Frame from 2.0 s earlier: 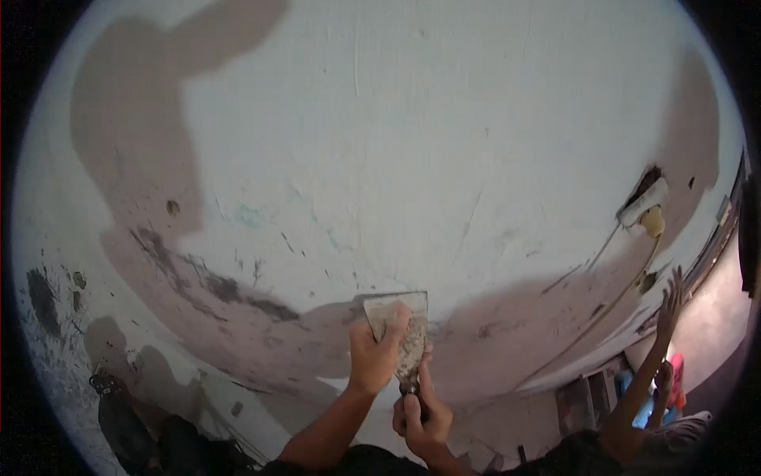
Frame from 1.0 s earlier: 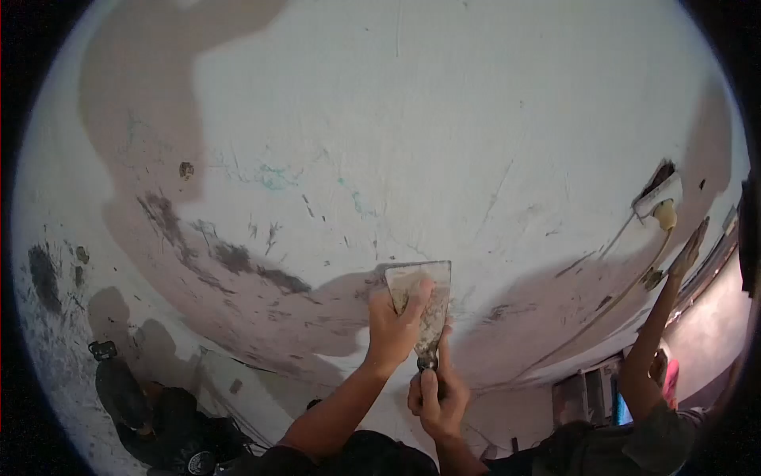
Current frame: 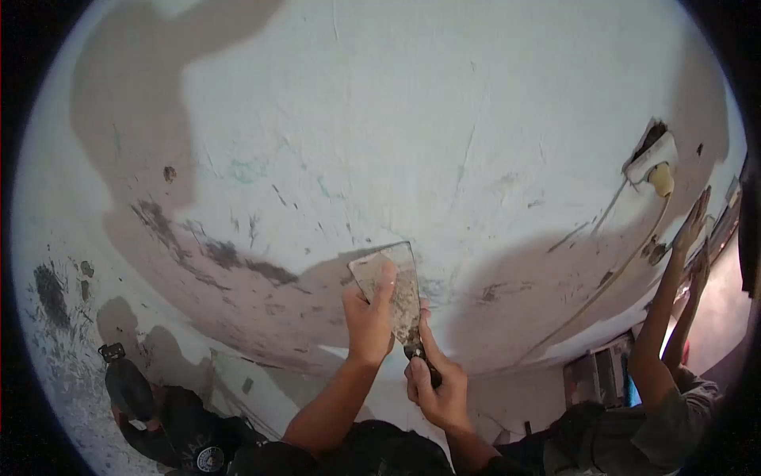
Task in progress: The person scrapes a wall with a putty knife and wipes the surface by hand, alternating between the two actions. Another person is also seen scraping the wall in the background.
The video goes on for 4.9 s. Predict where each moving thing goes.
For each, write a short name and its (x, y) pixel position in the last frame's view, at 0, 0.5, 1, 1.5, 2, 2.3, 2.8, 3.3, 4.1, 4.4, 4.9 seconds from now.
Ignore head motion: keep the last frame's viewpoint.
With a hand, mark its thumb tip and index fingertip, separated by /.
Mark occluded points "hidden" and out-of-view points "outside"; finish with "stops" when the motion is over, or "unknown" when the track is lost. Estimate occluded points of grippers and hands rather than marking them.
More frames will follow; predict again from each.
metal putty knife with black handle: (403, 307) (402, 309) (378, 328) (322, 369) (360, 384) (513, 342) (393, 355) (498, 353) (469, 344) (466, 352) (462, 355)
left hand: (387, 265)/(400, 277) (385, 261)/(398, 273) (357, 298)/(368, 298) (302, 350)/(310, 348) (314, 357)/(326, 363) (279, 337)/(298, 341) (166, 220)/(144, 193) (354, 288)/(367, 259) (299, 284)/(332, 232) (297, 302)/(345, 255) (281, 298)/(346, 265)
right hand: (413, 361)/(421, 319) (410, 363)/(418, 320) (399, 379)/(404, 338) (414, 409)/(420, 383) (404, 405)/(401, 384) (485, 361)/(486, 352) (419, 376)/(430, 349) (483, 380)/(503, 354) (462, 376)/(482, 350) (458, 382)/(479, 352) (456, 384)/(477, 354)

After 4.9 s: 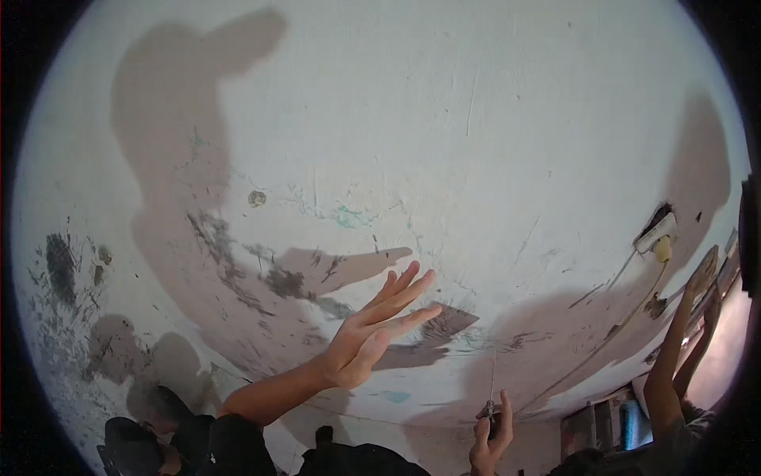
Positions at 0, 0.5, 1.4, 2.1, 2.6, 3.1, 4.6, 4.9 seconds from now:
metal putty knife with black handle: (492, 390) (489, 390) (419, 363) (389, 287) (400, 283) (390, 280) (399, 290) (398, 289)
left hand: (389, 332)/(438, 309) (394, 339)/(438, 320) (434, 383)/(447, 367) (402, 305)/(388, 304) (406, 312)/(394, 303) (401, 321)/(388, 307) (399, 325)/(397, 308) (394, 327)/(395, 310)
right hand: (486, 415)/(504, 391) (485, 412)/(502, 388) (462, 411)/(468, 394) (398, 413)/(419, 403) (416, 399)/(434, 394) (406, 416)/(430, 408) (394, 433)/(424, 421) (387, 430)/(414, 421)

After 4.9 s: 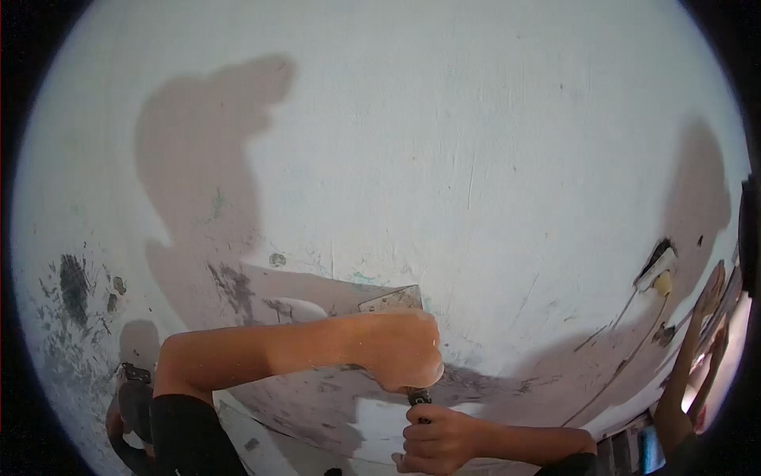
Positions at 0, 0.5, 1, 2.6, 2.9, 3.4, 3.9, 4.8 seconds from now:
metal putty knife with black handle: (408, 345) (411, 335) (411, 335) hidden (412, 416) (432, 348) (434, 340) (440, 340)
right hand: (395, 469)/(421, 461) (398, 452)/(418, 451) (403, 454)/(427, 451) unknown

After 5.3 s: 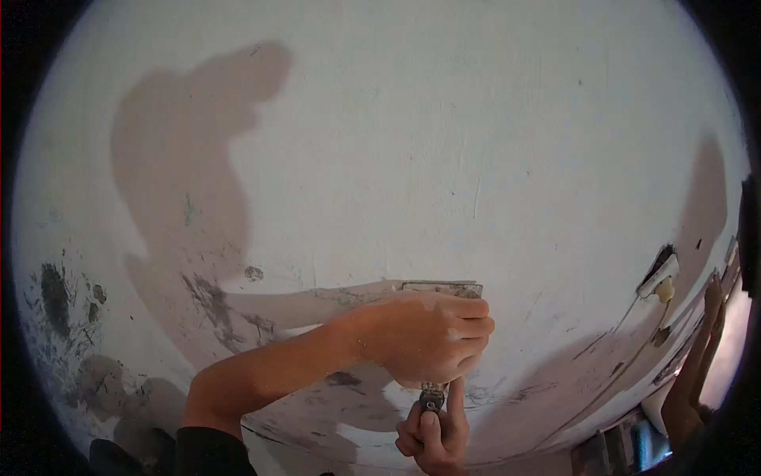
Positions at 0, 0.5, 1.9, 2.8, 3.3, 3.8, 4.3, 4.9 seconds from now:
metal putty knife with black handle: (438, 351) (436, 348) (397, 440) (403, 415) (408, 398) (345, 474) (318, 446) (278, 350)
left hand: (451, 362)/(448, 351) (440, 365)/(449, 348) (413, 438)/(408, 434) unknown
right hand: (423, 413)/(447, 376) (433, 412)/(459, 364) (398, 472)/(405, 443) unknown

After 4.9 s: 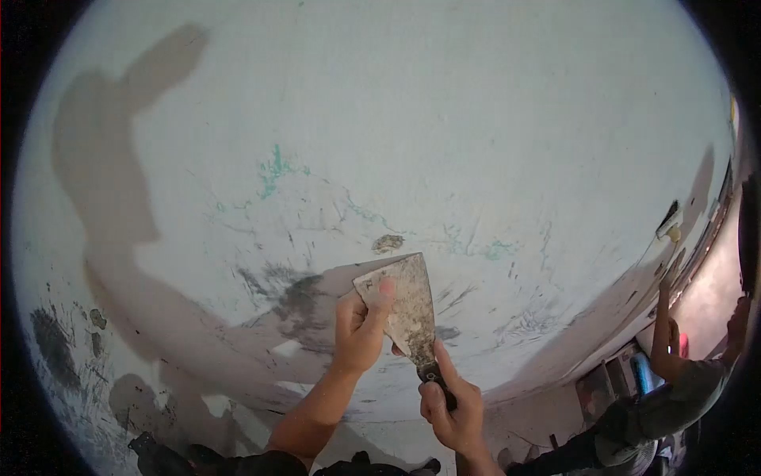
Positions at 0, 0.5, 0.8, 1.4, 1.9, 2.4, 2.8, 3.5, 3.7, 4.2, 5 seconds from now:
metal putty knife with black handle: (411, 326) (411, 321) (412, 322) (398, 321) (399, 322) (399, 324) (412, 324) (425, 321) (423, 320) (356, 368) (401, 409)
left hand: (382, 285)/(399, 300) (388, 287)/(400, 312) (385, 283)/(405, 310) (370, 280)/(390, 313) (372, 280)/(387, 315) (375, 285)/(387, 315) (389, 286)/(399, 314) (405, 281)/(415, 306) (402, 293)/(409, 316) (335, 370)/(332, 353) (375, 385)/(378, 393)
right hand: (426, 388)/(436, 345) (425, 385)/(437, 344) (423, 385)/(434, 341) (412, 387)/(420, 345) (408, 386)/(419, 343) (408, 385)/(420, 341) (418, 383)/(430, 341) (433, 379)/(442, 340) (432, 387)/(445, 344) (678, 400)/(697, 396) (424, 458)/(440, 402)

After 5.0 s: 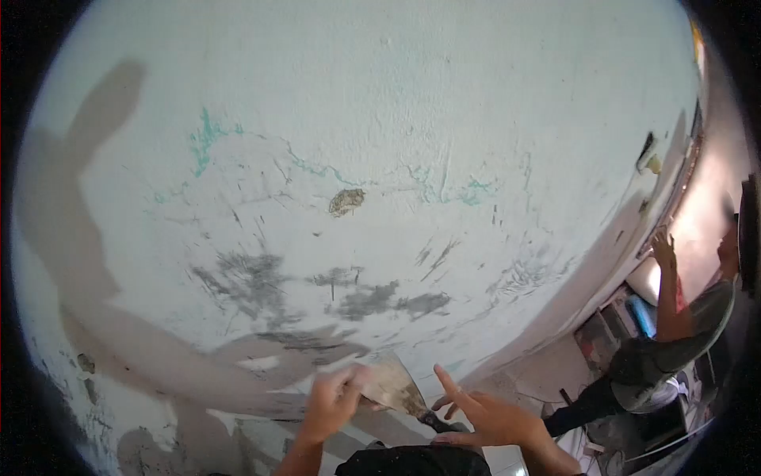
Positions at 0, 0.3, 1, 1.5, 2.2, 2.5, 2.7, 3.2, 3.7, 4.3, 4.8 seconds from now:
metal putty knife with black handle: (402, 395) (419, 376) (511, 341) (544, 390) (466, 431) (446, 439) (493, 458) (563, 440) (451, 436) (450, 331) (400, 273)
left hand: (367, 374)/(373, 382) (343, 325)/(335, 294) (434, 337)/(478, 312) (438, 266)/(495, 212) (416, 403)/(423, 384) (439, 443)/(428, 426) (480, 461)/(481, 445) (554, 448)/(557, 432) (472, 432)/(475, 428) (465, 346)/(457, 342) (429, 282)/(409, 283)
right hand: (440, 444)/(443, 378) (457, 431)/(455, 386) (518, 405)/(524, 372) (571, 374)/(558, 362) (477, 410)/(474, 391) (477, 446)/(468, 425) (517, 460)/(508, 445) (607, 428)/(591, 410) (493, 456)/(487, 443) (470, 394)/(464, 353) (454, 345)/(445, 308)

